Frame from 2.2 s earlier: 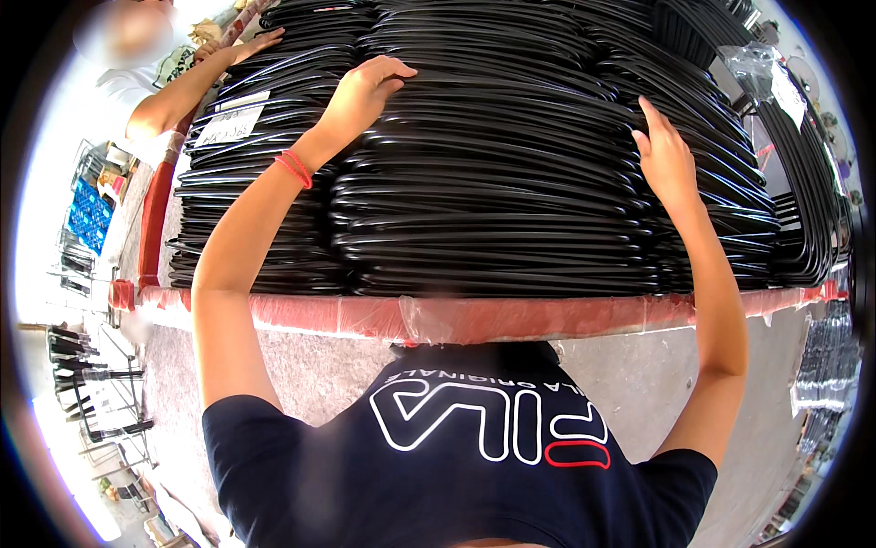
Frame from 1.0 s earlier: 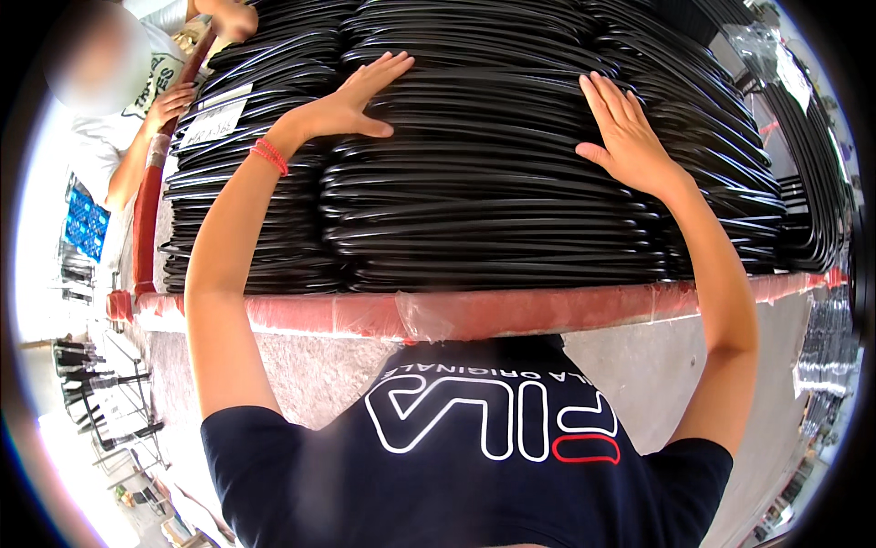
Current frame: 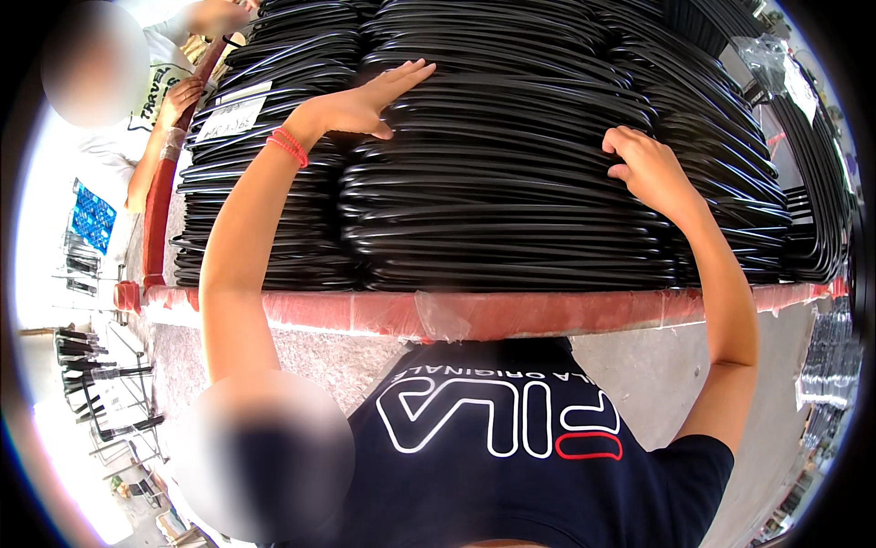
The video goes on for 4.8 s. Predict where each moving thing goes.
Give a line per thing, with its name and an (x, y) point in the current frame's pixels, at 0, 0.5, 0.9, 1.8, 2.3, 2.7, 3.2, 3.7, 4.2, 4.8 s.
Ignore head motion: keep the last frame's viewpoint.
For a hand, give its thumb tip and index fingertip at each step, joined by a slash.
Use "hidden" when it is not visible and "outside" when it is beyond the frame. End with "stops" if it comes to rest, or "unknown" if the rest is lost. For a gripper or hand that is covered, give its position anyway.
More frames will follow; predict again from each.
left hand: (390, 133)/(433, 67) (422, 133)/(432, 65) (429, 134)/(434, 65) (431, 136)/(435, 68) (426, 63)/(429, 57) (453, 55)/(449, 49) (474, 52)/(454, 52) (455, 48)/(449, 47) (463, 57)/(462, 49) (464, 55)/(460, 50)
right hand: (618, 168)/(619, 152) (618, 170)/(625, 149) (619, 170)/(624, 151) (619, 172)/(625, 150) (607, 138)/(619, 135) (582, 69)/(584, 65) (586, 74)/(589, 77) (582, 72)/(587, 75) (607, 78)/(597, 75) (613, 79)/(604, 81)

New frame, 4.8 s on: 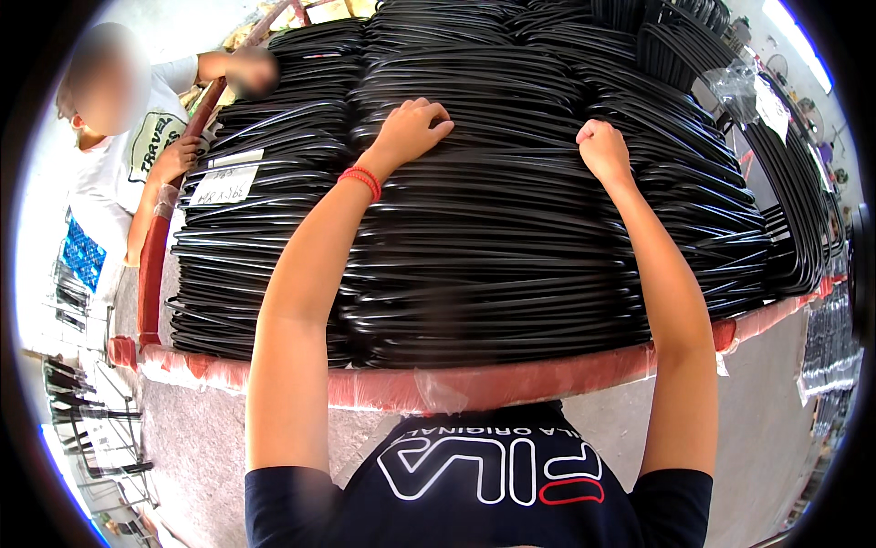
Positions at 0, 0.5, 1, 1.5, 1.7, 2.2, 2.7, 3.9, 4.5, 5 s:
left hand: (448, 125)/(443, 120) (446, 123)/(444, 112) (446, 128)/(448, 118) (451, 128)/(451, 118) (452, 130)/(451, 119) (456, 134)/(453, 120) (455, 135)/(452, 121) (457, 143)/(453, 121) stops

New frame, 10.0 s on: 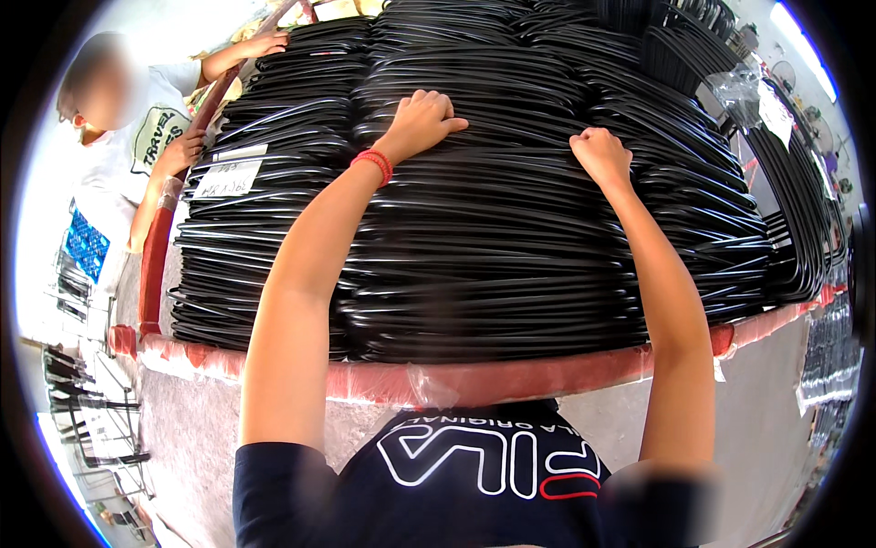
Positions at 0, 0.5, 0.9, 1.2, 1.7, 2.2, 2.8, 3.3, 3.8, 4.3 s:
black U-shaped metal tube: hidden hidden hidden hidden hidden hidden hidden (436, 59) (425, 20) (420, 5)
left hand: (465, 124)/(443, 120) (444, 103)/(435, 98) (435, 103)/(433, 100) (434, 103)/(433, 96) (435, 104)/(435, 95) (432, 104)/(436, 95) (439, 106)/(436, 93) (442, 106)/(437, 95) (445, 107)/(438, 93) (411, 67)/(397, 41)
right hand: (582, 143)/(581, 151) (584, 138)/(587, 133) (581, 140)/(583, 132) unknown

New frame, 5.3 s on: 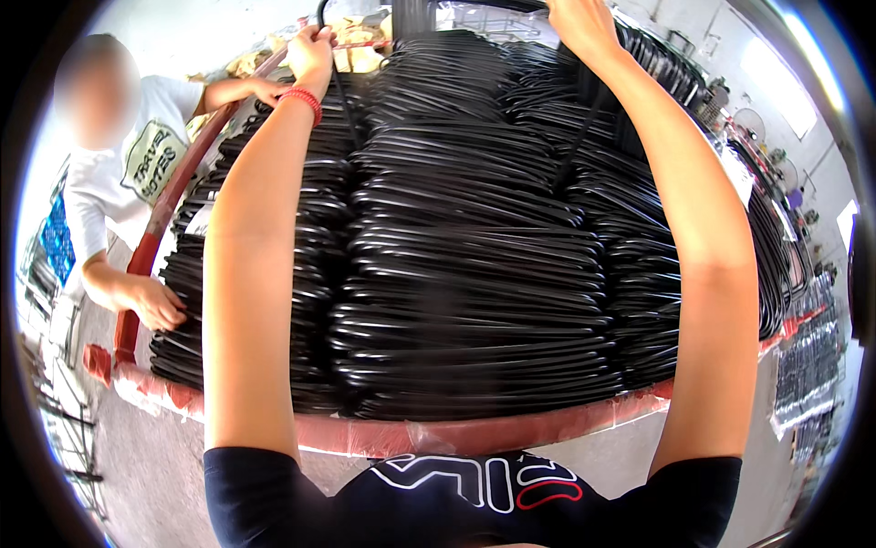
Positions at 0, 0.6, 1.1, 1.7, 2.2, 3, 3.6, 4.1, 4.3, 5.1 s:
black U-shaped metal tube: (458, 3) outside outside outside outside outside outside outside outside (602, 89)
left hand: (319, 31)/(320, 33) (323, 28)/(323, 27) (326, 38)/(328, 34) (335, 55)/(334, 54) (343, 56)/(334, 60) (339, 51)/(334, 59) (334, 49)/(328, 56) (323, 37)/(320, 41) (323, 29)/(321, 32) outside
right hand: outside (606, 89)/(589, 86) (596, 93)/(586, 93) (598, 93)/(589, 91) (603, 96)/(594, 96) (604, 96)/(595, 95) (601, 92)/(591, 93) (608, 72)/(598, 74) (612, 64)/(601, 65) (627, 15)/(616, 16)

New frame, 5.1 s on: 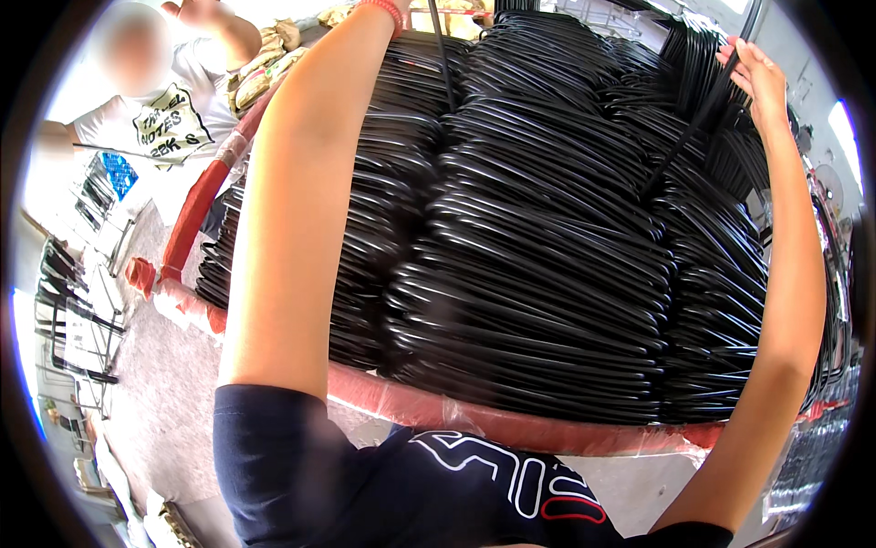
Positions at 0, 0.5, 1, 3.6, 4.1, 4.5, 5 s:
black U-shaped metal tube: (705, 107) (683, 127) (686, 125) hidden (818, 173) (824, 140) (795, 68)
left hand: outside (432, 29)/(434, 33) (429, 15)/(432, 16) unknown
right hand: (735, 37)/(725, 36) (733, 34)/(726, 34) (725, 60)/(718, 59) unknown

